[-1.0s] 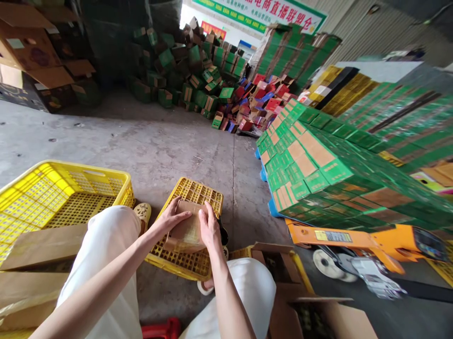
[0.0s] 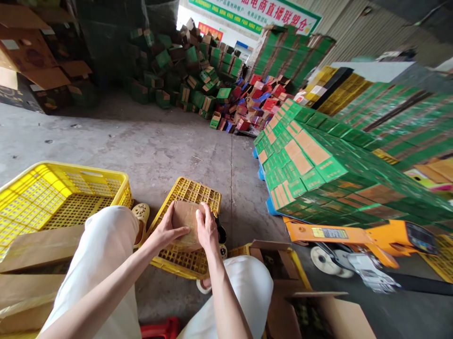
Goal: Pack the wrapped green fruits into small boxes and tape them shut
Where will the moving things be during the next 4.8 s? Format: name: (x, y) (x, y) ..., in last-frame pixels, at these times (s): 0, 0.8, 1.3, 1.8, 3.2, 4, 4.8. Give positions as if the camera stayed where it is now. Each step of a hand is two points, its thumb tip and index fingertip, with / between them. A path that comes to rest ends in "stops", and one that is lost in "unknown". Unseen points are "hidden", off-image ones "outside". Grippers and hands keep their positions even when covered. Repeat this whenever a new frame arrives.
left hand: (189, 224)/(175, 199) (194, 200)/(182, 182) (191, 215)/(175, 190) (187, 232)/(172, 204) (195, 215)/(192, 201) (193, 210)/(192, 201) (188, 235)/(191, 214)

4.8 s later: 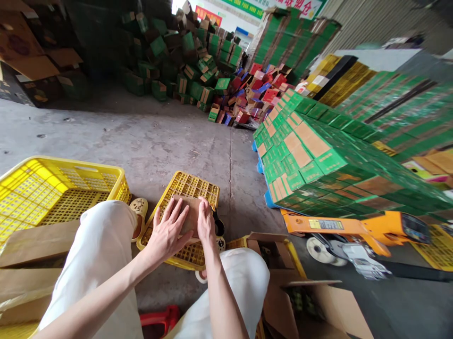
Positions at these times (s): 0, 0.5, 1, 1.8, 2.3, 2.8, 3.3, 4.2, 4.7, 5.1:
left hand: (186, 229)/(189, 207) (184, 229)/(190, 206) (187, 226)/(191, 205) (186, 227)/(190, 205) (181, 232)/(192, 210) (187, 232)/(193, 210) (181, 235)/(194, 212) (183, 238)/(194, 213) (185, 235)/(194, 213) (193, 236)/(194, 212)

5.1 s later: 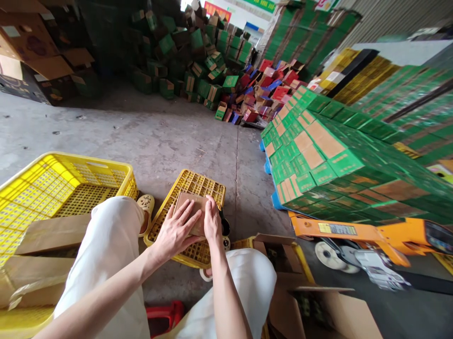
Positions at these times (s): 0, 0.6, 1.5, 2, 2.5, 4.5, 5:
small taped cardboard box: (190, 217) (191, 216) (190, 216) (191, 216) (190, 217) hidden (13, 257)
left hand: (200, 235)/(201, 212) (197, 229)/(201, 213) (194, 232)/(201, 212) (193, 229)/(200, 208) (195, 223)/(198, 203) unknown
right hand: (210, 200)/(204, 194) (210, 200)/(204, 195) (209, 201)/(204, 194) (209, 200)/(204, 194) (209, 199)/(203, 194) (205, 222)/(200, 221) unknown

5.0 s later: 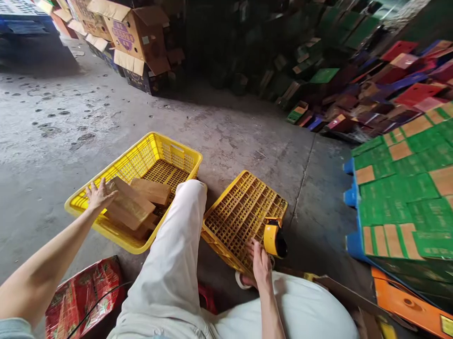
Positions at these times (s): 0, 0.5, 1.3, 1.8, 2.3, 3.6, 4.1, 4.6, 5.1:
open cardboard box of fruit: outside outside outside outside (257, 235) (243, 235) (242, 238) (243, 238) (247, 236)
wrapped yellowish spotted fruit pack: hidden hidden hidden hidden (246, 239) (246, 239) (246, 239) (246, 239) (244, 223)
wrapped green spotted fruit pack: hidden hidden hidden hidden (241, 216) (241, 216) (241, 216) (241, 216) (239, 239)
left hand: (117, 189)/(110, 192) (182, 195)/(180, 183) (247, 286)/(248, 283) (250, 256)/(247, 251) (232, 230)/(235, 224) (228, 254)/(237, 243) (223, 241)/(224, 238) (222, 238)/(231, 220) (233, 236)/(238, 221)

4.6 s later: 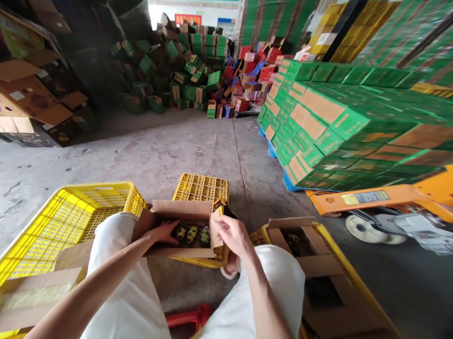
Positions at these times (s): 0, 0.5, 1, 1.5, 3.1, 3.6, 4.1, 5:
open cardboard box of fruit: (184, 232) (191, 226) stops
wrapped yellowish spotted fruit pack: (180, 233) (183, 218) (180, 204) (179, 199) (183, 201) (183, 203) (183, 204) (183, 208)
wrapped green spotted fruit pack: (203, 235) (199, 229) (201, 221) (202, 218) hidden (200, 217) (201, 219) (200, 221)
left hand: (176, 244)/(180, 222) (189, 235)/(190, 218) (188, 206)/(191, 213) (186, 198)/(189, 209) (190, 200)/(194, 209) (190, 201)/(196, 209) (191, 202)/(197, 211) (191, 205)/(195, 214)
right hand: (213, 220)/(212, 231) (210, 236)/(198, 223) (199, 220)/(195, 212) (205, 205)/(197, 213) unknown

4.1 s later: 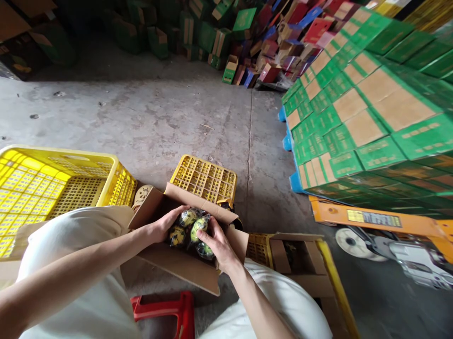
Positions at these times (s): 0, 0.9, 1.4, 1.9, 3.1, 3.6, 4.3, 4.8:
wrapped green spotted fruit pack: (202, 236) (201, 238) (202, 236) (198, 234) (206, 218) (206, 218) (198, 227) (199, 220)
left hand: (191, 206)/(197, 217) (191, 208)/(193, 218) (191, 211)/(193, 218) (191, 208)/(190, 209) (202, 225)/(206, 213) (202, 225)/(205, 212) (200, 234)/(204, 220) (204, 228)/(205, 220)
right hand: (199, 229)/(201, 215) (202, 225)/(202, 221) (206, 220)/(202, 218) (206, 224)/(203, 216) (216, 209)/(211, 214) (217, 210)/(214, 217) (212, 213)/(208, 218) (212, 212)/(210, 221)

